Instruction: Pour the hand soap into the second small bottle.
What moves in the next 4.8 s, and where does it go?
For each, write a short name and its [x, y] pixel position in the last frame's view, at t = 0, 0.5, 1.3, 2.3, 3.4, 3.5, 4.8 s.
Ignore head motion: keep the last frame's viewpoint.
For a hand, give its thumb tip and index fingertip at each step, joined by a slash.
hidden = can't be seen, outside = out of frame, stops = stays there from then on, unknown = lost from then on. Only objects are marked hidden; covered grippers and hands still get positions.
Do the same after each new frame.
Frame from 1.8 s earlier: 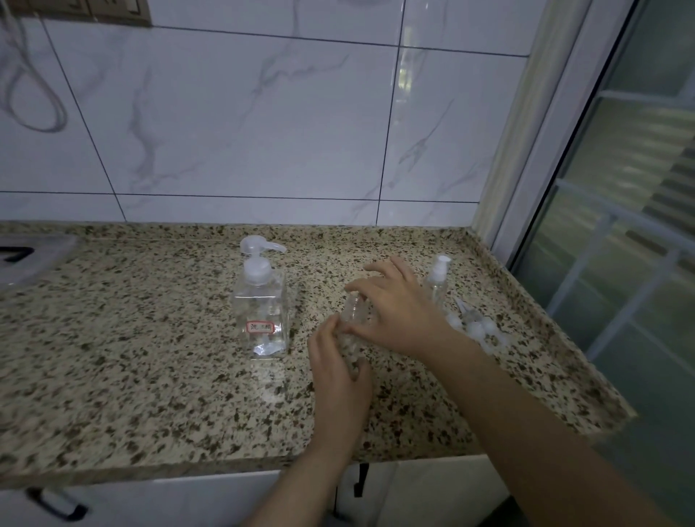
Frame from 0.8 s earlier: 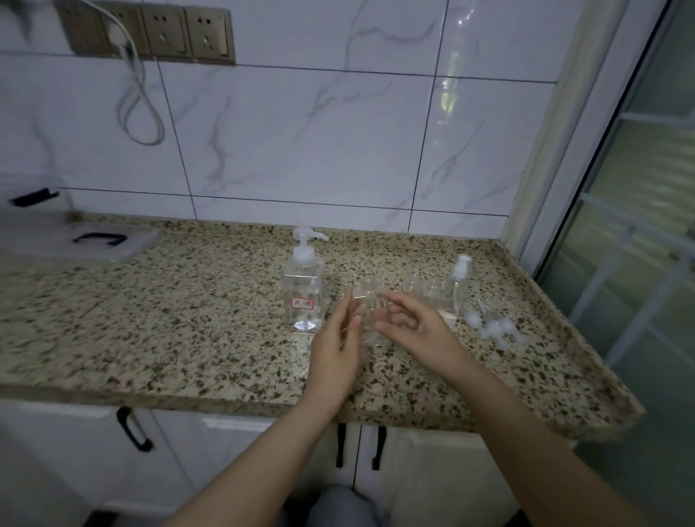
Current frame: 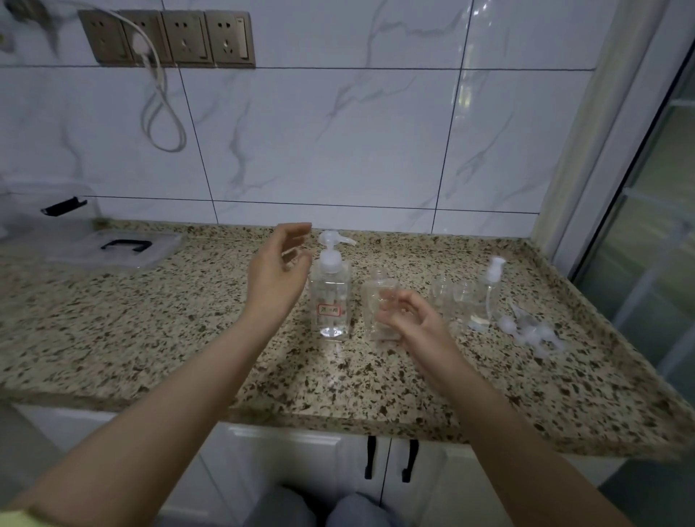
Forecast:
small clear plastic bottle: [382, 305] [371, 275] [372, 271] stops
left hand: [308, 250]/[309, 225] [328, 198]/[337, 192] [360, 212]/[357, 236] [348, 217]/[346, 239] [354, 215]/[351, 241] stops
right hand: [376, 317]/[377, 298] [362, 286]/[367, 264] [363, 274]/[369, 258] [364, 279]/[369, 258] stops

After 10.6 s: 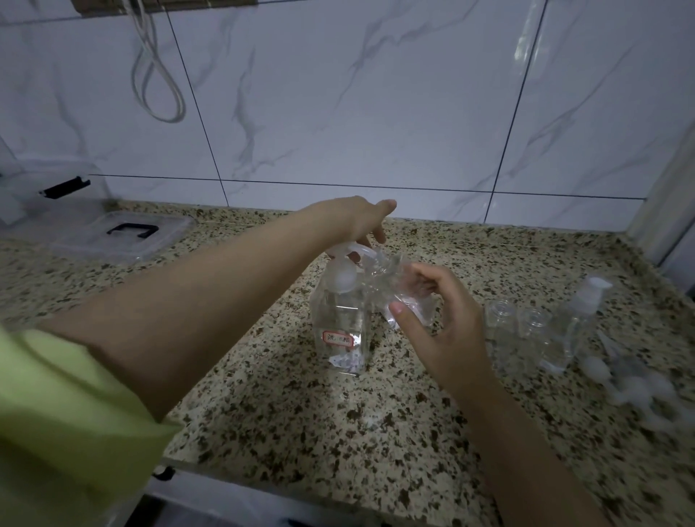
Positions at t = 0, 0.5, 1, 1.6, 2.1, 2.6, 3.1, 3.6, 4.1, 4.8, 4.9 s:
left hand: [391, 197]/[383, 243] [391, 203]/[383, 250] [396, 204]/[382, 245] [399, 209]/[382, 247] [399, 206]/[377, 240] [400, 197]/[379, 233] [396, 198]/[376, 238] [398, 199]/[381, 244] [396, 202]/[378, 249] [397, 199]/[378, 250] [396, 196]/[377, 244]

